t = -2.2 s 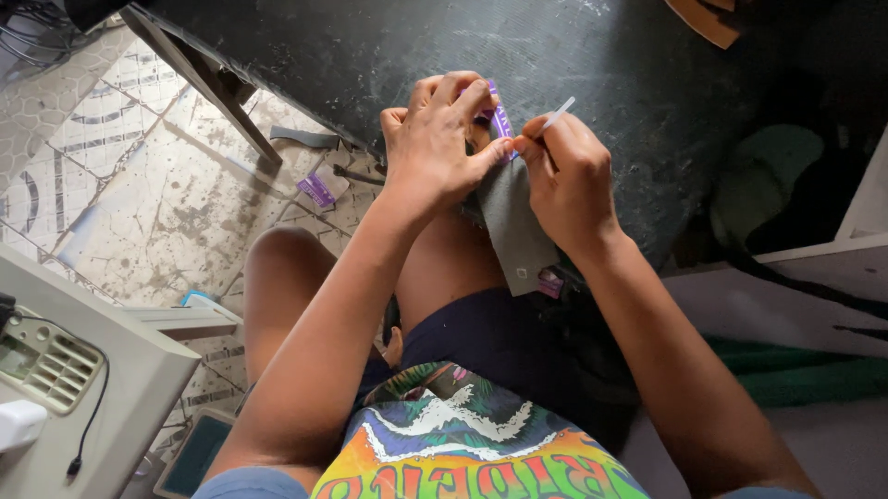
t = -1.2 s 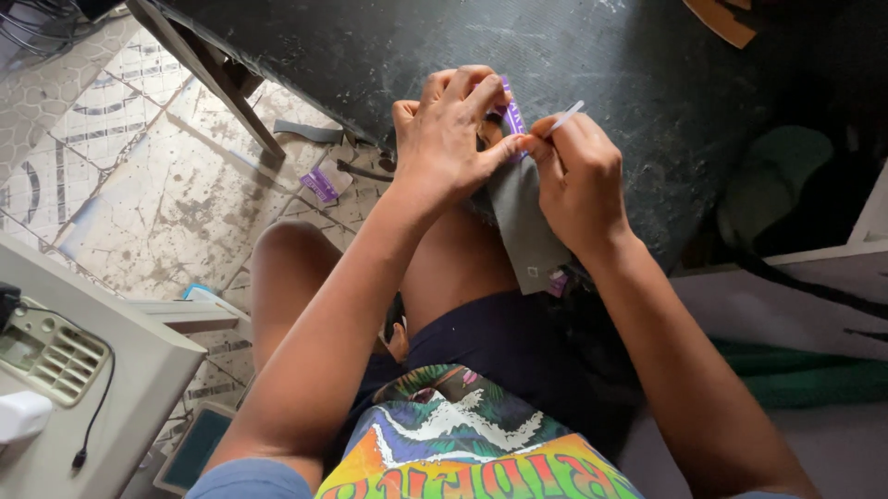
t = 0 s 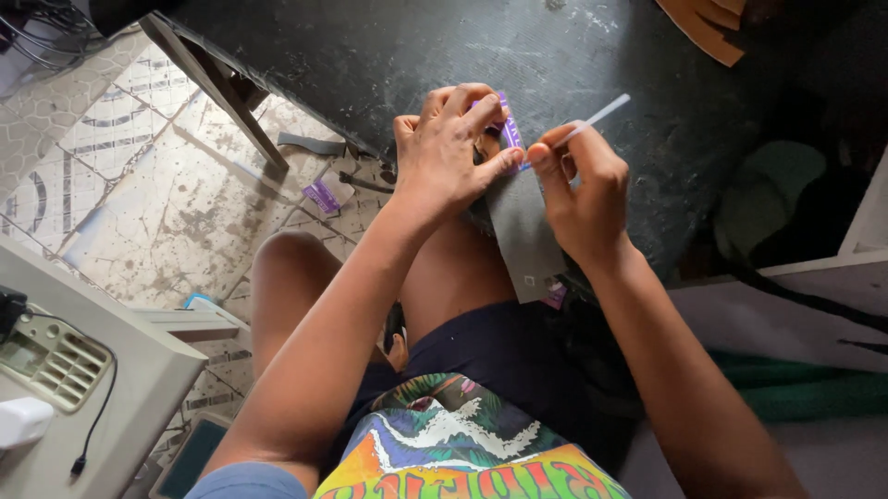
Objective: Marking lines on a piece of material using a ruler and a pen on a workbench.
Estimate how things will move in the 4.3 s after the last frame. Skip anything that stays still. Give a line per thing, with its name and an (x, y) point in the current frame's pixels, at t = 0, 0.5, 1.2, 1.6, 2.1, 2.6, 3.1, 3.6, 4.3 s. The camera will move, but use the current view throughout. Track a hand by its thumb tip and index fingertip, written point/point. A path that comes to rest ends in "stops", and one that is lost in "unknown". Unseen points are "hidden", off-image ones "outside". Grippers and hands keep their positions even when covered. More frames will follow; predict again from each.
thin white pen refill with blue tip: (576, 132) (570, 123) (564, 135) (550, 144) (547, 155) (546, 158) (541, 167) (516, 157) (524, 145)
left hand: (517, 158)/(499, 110) (506, 143)/(497, 116) (499, 154)/(495, 118) (503, 151)/(499, 114) (507, 152)/(501, 111) (508, 155)/(503, 110) (505, 154)/(502, 112) (510, 154)/(500, 120) (490, 141)/(504, 117)
right hand: (532, 143)/(543, 150) (530, 139)/(544, 154) (518, 147)/(529, 149) (514, 152)/(525, 152) (511, 157)/(517, 153) (510, 159)/(513, 152) (503, 162)/(505, 153) (498, 155)/(493, 152) (496, 151)/(496, 147)

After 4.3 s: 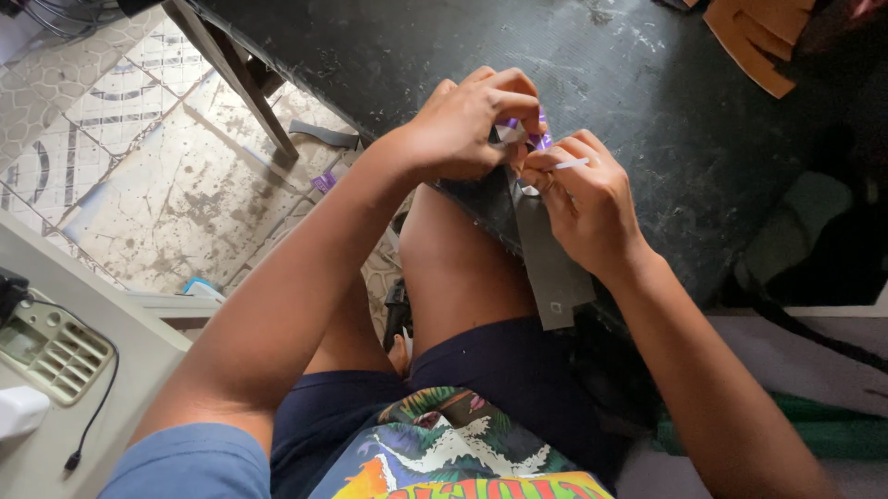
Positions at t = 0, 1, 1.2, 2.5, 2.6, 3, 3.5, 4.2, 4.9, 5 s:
thin white pen refill with blue tip: (558, 168) (533, 144) (543, 157) (578, 105) (576, 99) (571, 97) (552, 115) (543, 128) stops
left hand: (519, 158)/(535, 133) (527, 165)/(529, 131) (527, 162)/(530, 132) (527, 153)/(523, 139) (532, 155)/(525, 141) (527, 181)/(527, 111) (526, 184)/(520, 108) (533, 180)/(496, 110) stops
right hand: (528, 171)/(529, 167) (518, 154)/(513, 149) (532, 165)/(521, 162) (545, 133)/(554, 140) (545, 127)/(554, 137) (536, 126)/(544, 133) (518, 140)/(523, 136) (515, 132)/(513, 124) (520, 133)/(512, 123) (517, 138)/(517, 131)

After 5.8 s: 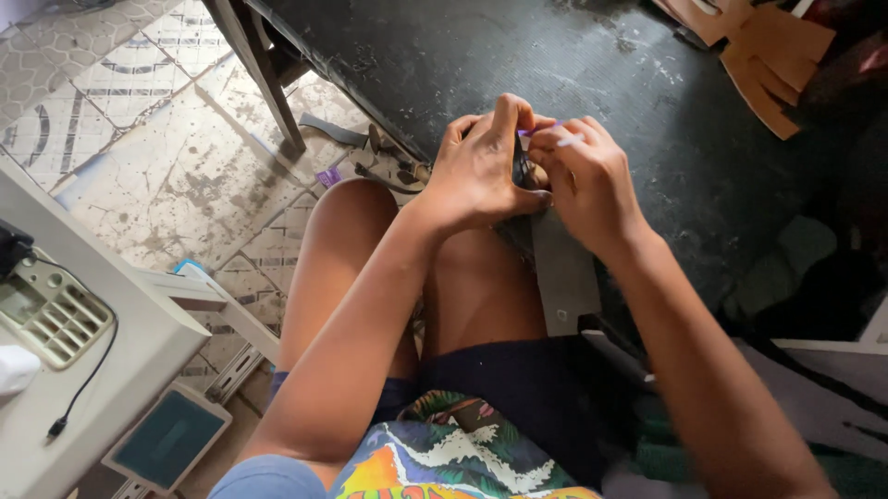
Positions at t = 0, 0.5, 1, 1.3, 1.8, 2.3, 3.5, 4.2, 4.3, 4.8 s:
thin white pen refill with blue tip: (556, 146) (539, 127) (544, 124) (549, 120) (553, 105) (538, 106) stops
left hand: (545, 200)/(522, 124) (552, 206)/(521, 91) (552, 206)/(523, 90) (544, 201)/(523, 95) (542, 197)/(531, 156) (542, 190)/(537, 169) (542, 193)/(536, 170) (539, 194)/(535, 165) (539, 194)/(532, 162) (542, 187)/(534, 171)
right hand: (544, 153)/(537, 151) (524, 140)/(524, 134) (533, 128)/(528, 125) (536, 129)/(530, 127) (535, 117)/(529, 115) (521, 116)/(518, 114) (535, 110)/(523, 110) (524, 112)/(522, 111) stops

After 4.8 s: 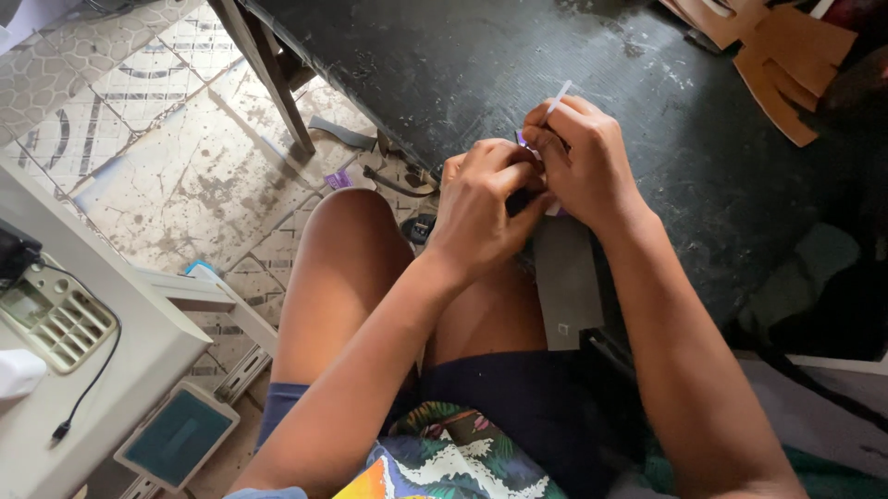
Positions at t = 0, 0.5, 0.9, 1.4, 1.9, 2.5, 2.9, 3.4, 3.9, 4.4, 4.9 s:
thin white pen refill with blue tip: (548, 112) (552, 113) (551, 117) (553, 133) (566, 123) (592, 122) (667, 88) (670, 90) (692, 85) (711, 89) (584, 116)
purple printed card template: (536, 166) (540, 173) (539, 171) (538, 172) (543, 173) (548, 176) (552, 172) (558, 173) (540, 150) (434, 65) (511, 120)
left hand: (550, 199)/(542, 183) (550, 200)/(512, 137) (550, 202)/(508, 135) (549, 202)/(510, 138) (550, 199)/(534, 152) (546, 219)/(529, 155) (537, 170)/(527, 158) (581, 208)/(540, 163) (533, 130)/(518, 143) (396, 95)/(420, 102) (462, 139)/(479, 140)
right hand: (531, 129)/(533, 127) (529, 132)/(532, 128) (533, 139)/(534, 135) (534, 149)/(534, 143) (540, 161)/(539, 163) (555, 140)/(557, 140) (618, 83)/(612, 90) (632, 82)/(622, 88) (646, 77)/(633, 86) (680, 68)/(663, 62) (549, 130)/(558, 108)

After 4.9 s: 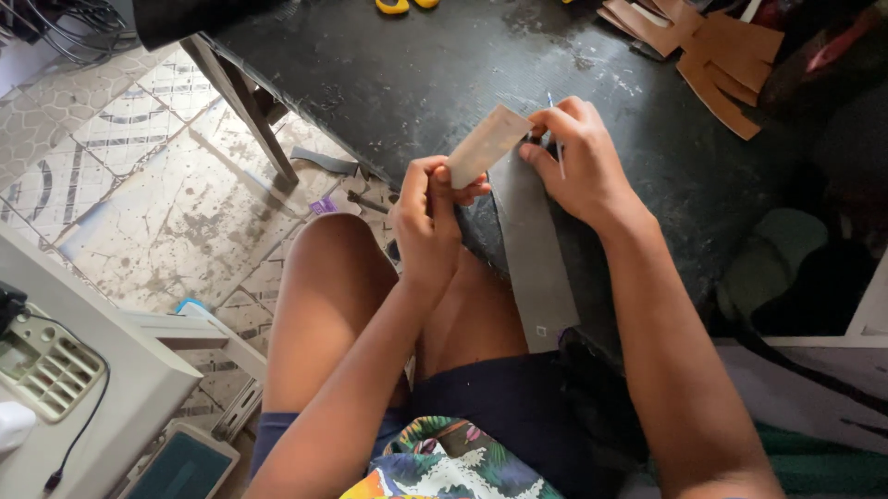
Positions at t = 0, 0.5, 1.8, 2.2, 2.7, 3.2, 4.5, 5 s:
thin white pen refill with blue tip: (556, 136) (569, 132) (625, 111) (626, 103) (591, 154) (588, 157) (582, 180) (585, 157)
purple printed card template: (486, 146) (466, 138) (519, 198) (518, 199) (524, 196) (520, 203) (477, 167) (517, 210)
grey strip of material: (533, 245) (535, 241) (540, 167) stops
left hand: (440, 167)/(458, 166) (424, 167)/(440, 160) (522, 242)/(518, 221) (521, 244)/(518, 224) (524, 243)/(519, 221) (502, 231)/(498, 201) (480, 186)/(448, 144) (502, 218)/(504, 161)
right hand: (524, 150)/(531, 129) (531, 139)/(542, 130) (593, 104)/(601, 101) (598, 93)/(605, 82) (538, 175)/(567, 164) (535, 179)/(564, 166) (525, 196)/(530, 201) (528, 170)/(534, 162)

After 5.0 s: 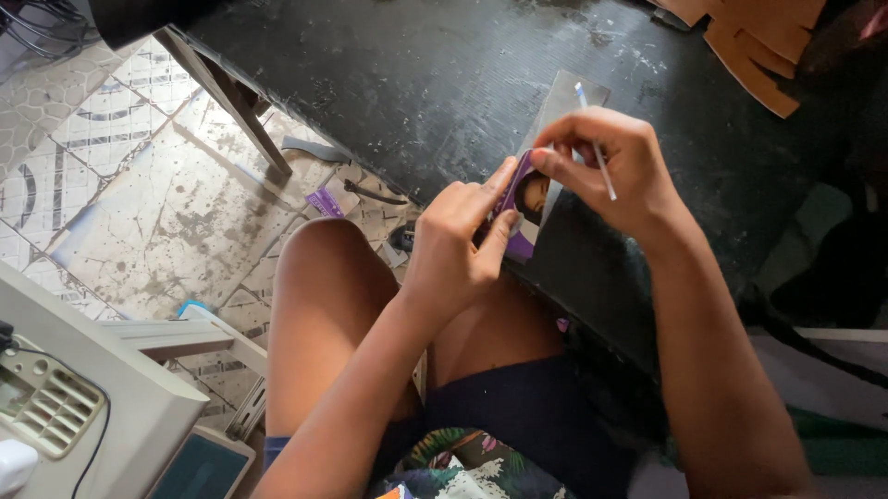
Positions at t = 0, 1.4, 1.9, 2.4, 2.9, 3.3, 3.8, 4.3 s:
left hand: (510, 216)/(508, 154) (524, 241)/(514, 214) (523, 246)/(513, 219) (522, 243)/(514, 215) (518, 241)/(513, 209) (519, 244)/(500, 197) (517, 244)/(472, 197) (517, 243)/(508, 207)
right hand: (534, 159)/(539, 149) (534, 164)/(554, 158) (541, 172)/(554, 157) (546, 174)/(560, 160) (543, 173)/(545, 153) (536, 180)/(535, 159) (535, 180)/(538, 158) (534, 179)/(544, 157)

